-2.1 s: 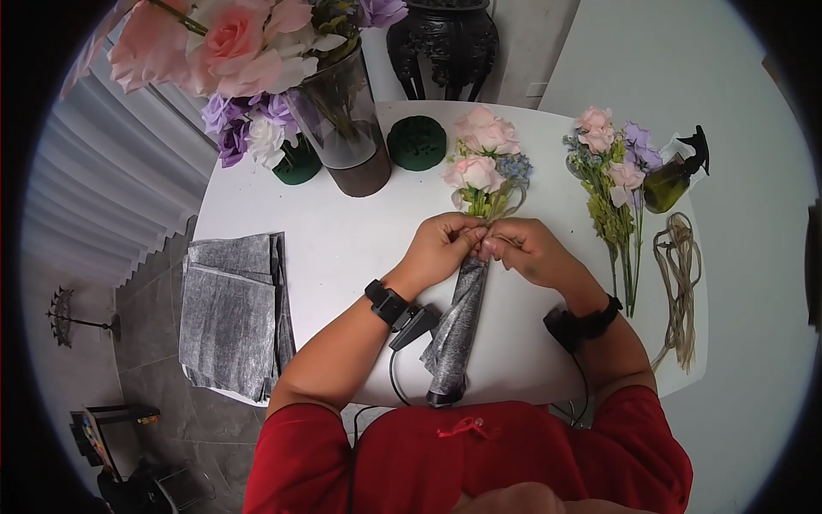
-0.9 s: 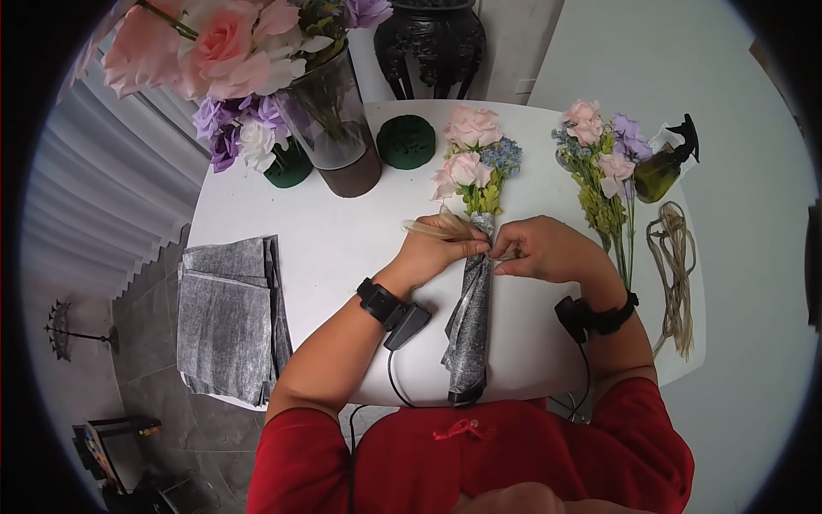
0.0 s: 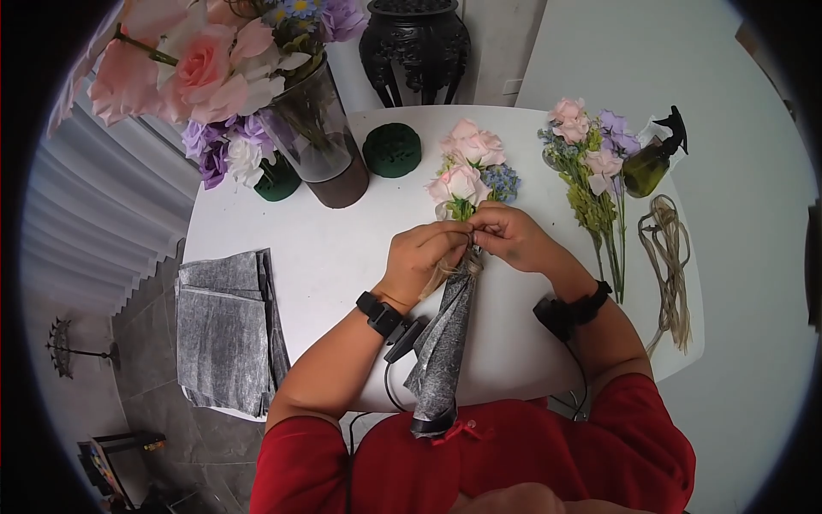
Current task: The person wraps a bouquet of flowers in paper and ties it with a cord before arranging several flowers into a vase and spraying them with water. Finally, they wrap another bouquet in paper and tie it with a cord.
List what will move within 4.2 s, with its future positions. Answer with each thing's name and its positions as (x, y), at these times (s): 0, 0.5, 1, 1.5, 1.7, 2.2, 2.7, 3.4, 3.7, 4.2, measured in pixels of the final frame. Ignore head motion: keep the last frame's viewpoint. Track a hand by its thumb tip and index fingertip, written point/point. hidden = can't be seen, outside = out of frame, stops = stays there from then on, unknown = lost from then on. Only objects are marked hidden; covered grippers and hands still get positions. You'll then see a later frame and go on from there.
pink bouquet wrapped in grey paper: (462, 267) (471, 241) (489, 222) (525, 189) (525, 189) (525, 189) (573, 193) (626, 199) stops
short piece of tan cord: (465, 254) (468, 229) (471, 237) (612, 202) stops
bunch of purple flowers and daisies: (609, 180) (609, 180) (609, 180) (609, 180) (605, 191) (641, 169) (499, 157) (589, 164) (498, 165) (517, 144)
pink flower stem: (601, 171) (601, 171) (601, 171) (601, 171) (601, 171) (626, 146) (465, 134) (560, 142) (455, 148) (457, 162)
green leafy stem: (588, 206) (588, 206) (588, 206) (588, 206) (588, 206) (634, 188) (492, 175) (579, 179) (488, 183) (471, 206)
right hand: (475, 236)/(466, 231) (498, 230)/(503, 224) (481, 218)/(499, 191) (595, 190)/(613, 184) (594, 233)/(625, 222) (631, 214)/(647, 200) (494, 192)/(499, 186) (575, 195)/(579, 189) (489, 193)/(495, 195) (508, 186)/(499, 194)

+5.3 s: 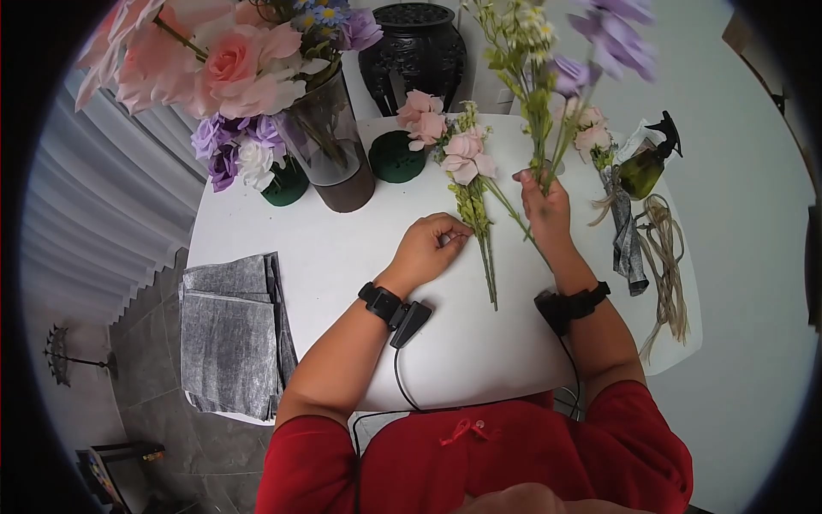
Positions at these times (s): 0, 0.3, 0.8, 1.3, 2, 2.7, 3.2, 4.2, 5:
bunch of purple flowers and daisies: (555, 103) (499, 139) (534, 141) (499, 114) (460, 158) (466, 120) (590, 120) (581, 103) (483, 111)
pink flower stem: (470, 162) (470, 162) (519, 159) (529, 162) stops
right hand: (526, 173)/(521, 178) (506, 199)/(513, 200) (533, 200)/(542, 193) (502, 202)/(514, 200) (488, 229)/(504, 220) (494, 202)/(502, 198) (531, 186)/(543, 176) (536, 169)/(537, 172) (528, 184)/(533, 183)

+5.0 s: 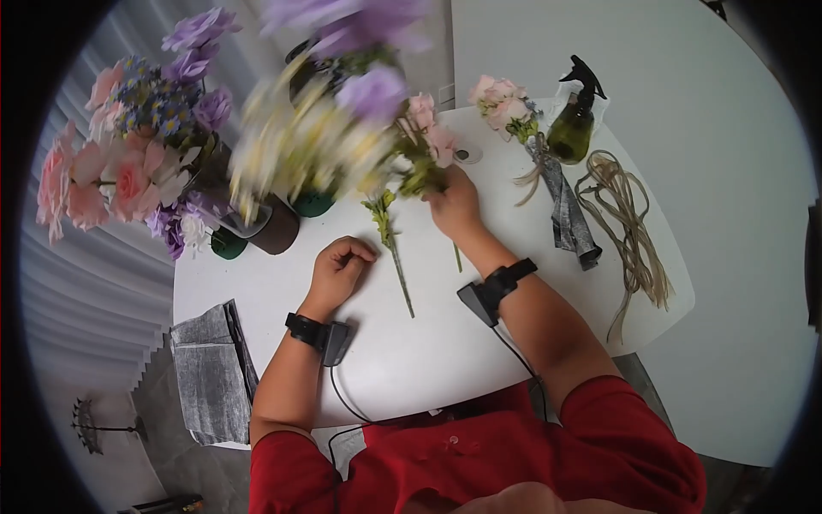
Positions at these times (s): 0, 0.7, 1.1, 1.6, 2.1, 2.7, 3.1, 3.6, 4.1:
bunch of purple flowers and daisies: (360, 128) (222, 252) (212, 365) (218, 298) (221, 280) (230, 268) (254, 192) (361, 249) (481, 208)
pink flower stem: (439, 152) (439, 152) (439, 152) (439, 152) (439, 152) (439, 152) (439, 152) (439, 152) (459, 137)
green leafy stem: (384, 221) (384, 221) (384, 221) (384, 221) (384, 221) (384, 221) (384, 221) (384, 221) (468, 182)
grey wrapping paper sheet: (209, 388) (209, 388) (209, 388) (209, 388) (218, 392) (222, 389) (260, 423) (313, 384) (309, 378)
left hand: (360, 259)/(369, 260) (270, 250)/(279, 238) (235, 346)/(262, 346) (255, 426)/(218, 406) (245, 438)/(241, 432) (218, 401)/(220, 400) (248, 410)/(249, 399) (277, 392)/(242, 373) (246, 390)/(221, 370)
right hand: (425, 183)/(432, 181) (338, 314)/(346, 307) (327, 370)/(315, 363) (327, 343)/(319, 338) (329, 330)/(322, 326) (332, 317)/(323, 310) (347, 294)/(336, 286) (444, 299)/(443, 304) (543, 282)/(537, 281)

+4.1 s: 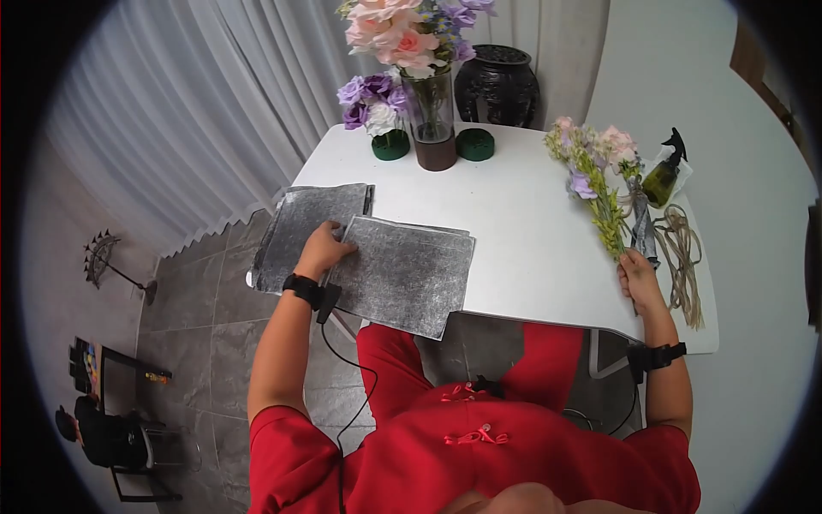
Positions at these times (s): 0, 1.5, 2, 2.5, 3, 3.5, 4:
bunch of purple flowers and daisies: (596, 190) (518, 194) (502, 208) (501, 208) (506, 206) (510, 192) (507, 196)
grey wrapping paper sheet: (405, 274) (515, 265) (511, 267) (519, 268) (533, 260) (544, 257) (542, 262)
left hand: (354, 247)/(336, 226) (476, 271)/(479, 245) (473, 289)/(477, 256) (458, 251)/(475, 245) (470, 235)/(476, 231) (528, 218)/(535, 220) (531, 239)/(531, 231)
right hand: (621, 255)/(615, 257) (541, 261)/(542, 241) (538, 276)/(533, 253) (536, 277)/(534, 255) (531, 279)/(530, 255) (528, 280)/(532, 263) (555, 286)/(559, 279)

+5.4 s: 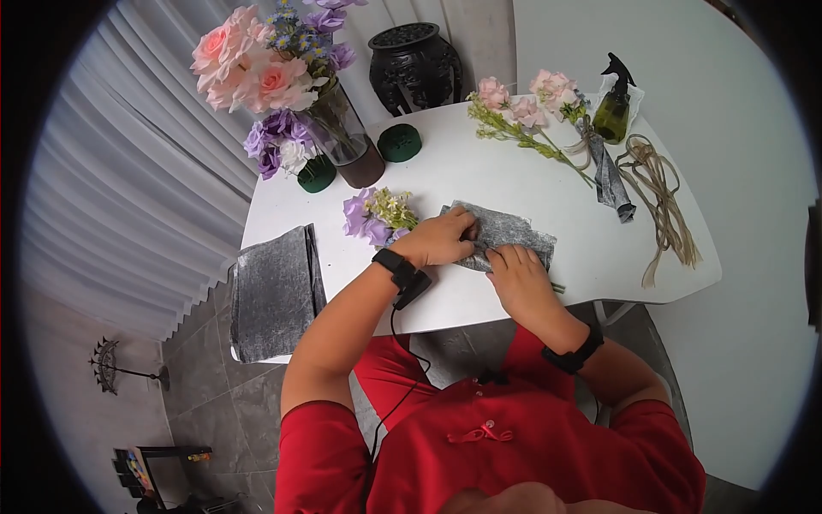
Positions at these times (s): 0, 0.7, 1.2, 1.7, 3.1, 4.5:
bunch of purple flowers and daisies: (405, 227) (408, 226) (413, 219) (407, 217) (421, 197) hidden
grey wrapping paper sheet: (496, 240) (494, 238) (490, 233) (478, 222) (473, 240) hidden
left hand: (468, 248)/(469, 231) (464, 250)/(463, 236) (472, 216)/(458, 219) (462, 205)/(458, 201) (444, 205)/(461, 216) unknown
right hand: (493, 274)/(493, 253) (502, 255)/(507, 242) (509, 237)/(511, 227) (500, 233)/(496, 224) (463, 241)/(471, 229) (663, 117)/(670, 124)

